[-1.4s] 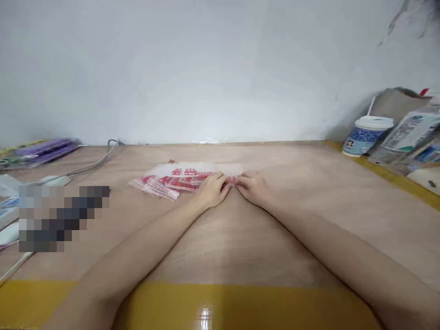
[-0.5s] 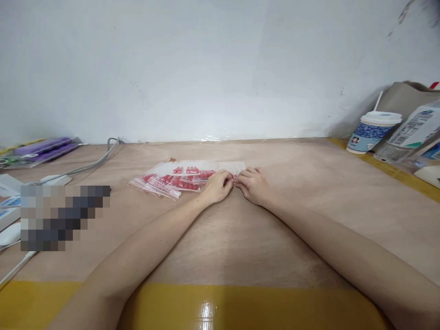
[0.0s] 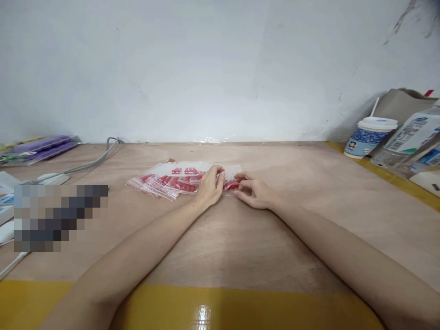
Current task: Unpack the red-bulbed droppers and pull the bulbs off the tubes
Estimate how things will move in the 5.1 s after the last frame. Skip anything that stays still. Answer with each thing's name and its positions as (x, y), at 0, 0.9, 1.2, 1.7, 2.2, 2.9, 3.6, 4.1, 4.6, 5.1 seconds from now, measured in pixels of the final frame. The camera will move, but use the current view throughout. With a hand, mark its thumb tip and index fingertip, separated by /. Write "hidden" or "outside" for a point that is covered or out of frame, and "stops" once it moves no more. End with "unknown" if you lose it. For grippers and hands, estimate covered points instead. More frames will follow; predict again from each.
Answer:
clear zip bag: (232, 179) (240, 180) (241, 185) (230, 185) (229, 187) (232, 185) (233, 188) (234, 197) (234, 197) (229, 194)
bunch of red-bulbed droppers: hidden hidden hidden hidden hidden (244, 178) (269, 163) (242, 172) (238, 178) (239, 177)
pair of red-bulbed droppers: hidden hidden hidden hidden hidden hidden (235, 188) (236, 200) (235, 198) (230, 195)
left hand: (223, 173)/(225, 172) (228, 183)/(229, 171) (231, 192)/(234, 178) (222, 189)/(221, 181) (221, 189)/(219, 183) (220, 188)/(218, 181) (214, 189)/(223, 183) (213, 189)/(226, 185) (224, 193)/(229, 185) (218, 186)/(224, 180)
right hand: (236, 191)/(238, 196) (251, 187)/(248, 179) (255, 194)/(245, 183) (242, 183)/(235, 180) (237, 193)/(235, 186) (243, 181)/(241, 177) (275, 157)/(274, 157) (246, 179)/(240, 178) (244, 179)/(238, 178) (246, 177)/(240, 175)

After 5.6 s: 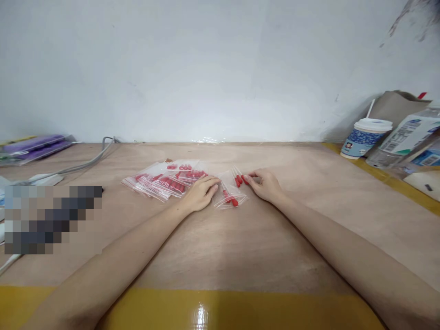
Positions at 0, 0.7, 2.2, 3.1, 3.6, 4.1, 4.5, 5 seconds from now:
clear zip bag: (229, 195) (228, 202) (220, 190) (226, 198) (207, 219) (207, 219) (204, 220) (232, 209)
pair of red-bulbed droppers: (230, 198) (236, 201) (262, 170) (251, 173) (249, 174) stops
left hand: (216, 185)/(223, 181) (222, 202)/(222, 197) (223, 201)/(209, 192) (222, 209)/(224, 193) (237, 187)/(234, 178) (234, 179)/(234, 171) (214, 205)/(223, 200) (210, 183)/(210, 180)
right hand: (246, 177)/(245, 179) (230, 209)/(236, 206) (260, 171)/(258, 172) (252, 175)/(249, 174) (251, 176)/(250, 173) (247, 176)/(245, 176) (235, 188)/(233, 188) (245, 189)/(248, 189)

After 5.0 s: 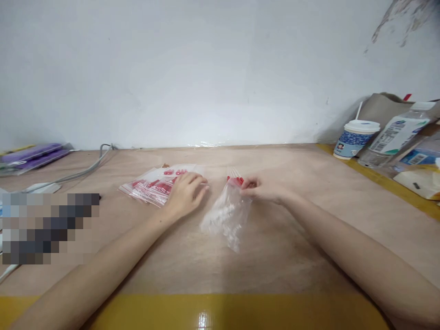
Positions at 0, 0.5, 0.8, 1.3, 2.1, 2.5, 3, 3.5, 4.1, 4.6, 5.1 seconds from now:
clear zip bag: (228, 213) (273, 170) (268, 179) (275, 172) stops
clear zip bag: (195, 175) (195, 175) (195, 176) (205, 180) (206, 179) (207, 180) (208, 182) (208, 186) (227, 210) (226, 206) (224, 204)
left hand: (206, 188)/(207, 185) (181, 174)/(184, 173) (200, 179)/(204, 175) (208, 193)/(208, 193) (214, 197)/(212, 199) (215, 199)/(211, 200) (212, 196)/(212, 199) (209, 188)/(209, 193) (218, 213)/(221, 200) (220, 216)/(226, 196) (220, 212)/(224, 194)
right hand: (241, 193)/(244, 193) (293, 179)/(291, 180) (292, 190)/(288, 190) (280, 181)/(283, 178) (221, 195)/(218, 195) (218, 195)/(217, 198) (217, 195)/(216, 198) (218, 202)/(216, 206) (247, 199)/(248, 201) (235, 200)/(228, 196) (233, 204)/(232, 199)

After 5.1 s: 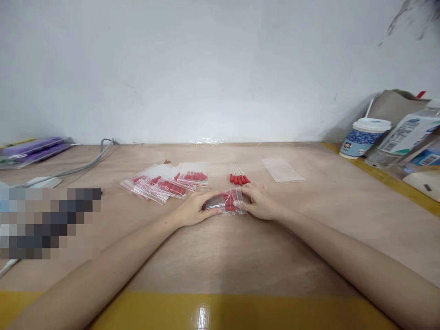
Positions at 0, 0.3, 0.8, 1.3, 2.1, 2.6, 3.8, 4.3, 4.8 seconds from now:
pair of red-bulbed droppers: hidden hidden hidden hidden hidden (236, 196) (251, 177) stops
right hand: (236, 203)/(234, 197) (236, 205)/(235, 192) (234, 206)/(236, 192) (233, 206)/(238, 193) (234, 201)/(233, 183) (233, 202)/(233, 198) (253, 182)/(247, 178) (247, 193)/(244, 194) (243, 197)/(241, 191)

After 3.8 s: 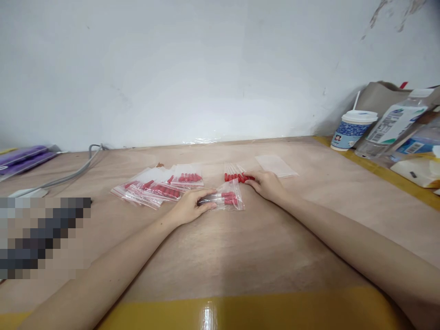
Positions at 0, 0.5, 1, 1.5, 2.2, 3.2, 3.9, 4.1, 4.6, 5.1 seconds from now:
bunch of red-bulbed droppers: (225, 198) (227, 199) (228, 202) (229, 204) (232, 201) (256, 186) (252, 174) stops
right hand: (247, 180)/(242, 177) (242, 193)/(239, 193) (238, 196)/(236, 191) (234, 214)/(235, 201) (238, 212)/(238, 204) (261, 181)/(260, 178) (256, 176)/(251, 174) (253, 171)/(254, 171) (255, 173)/(253, 174) (256, 186)/(249, 173)

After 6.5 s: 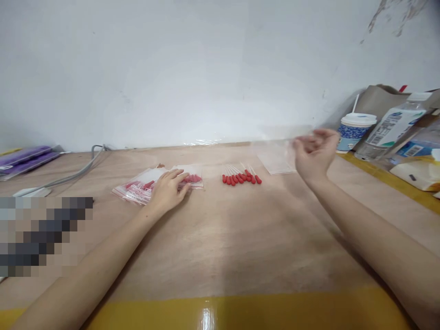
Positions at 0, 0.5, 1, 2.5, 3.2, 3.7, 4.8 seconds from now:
clear zip bag: (282, 145) (275, 163) (279, 164) stops
clear zip bag: (189, 177) (190, 178) (206, 185) (208, 190) (219, 203) (227, 201) (225, 203)
left hand: (191, 184)/(191, 176) (191, 184)/(193, 185) (210, 196)/(211, 199) (206, 190)/(207, 193) (216, 210)/(225, 197) (219, 211)/(226, 196) (220, 206)/(223, 195)
right hand: (291, 145)/(301, 137) (273, 171)/(276, 167) (225, 200)/(224, 202) (214, 204)/(213, 206) (235, 202)/(234, 202) (239, 204)/(235, 199) (236, 206)/(232, 201)

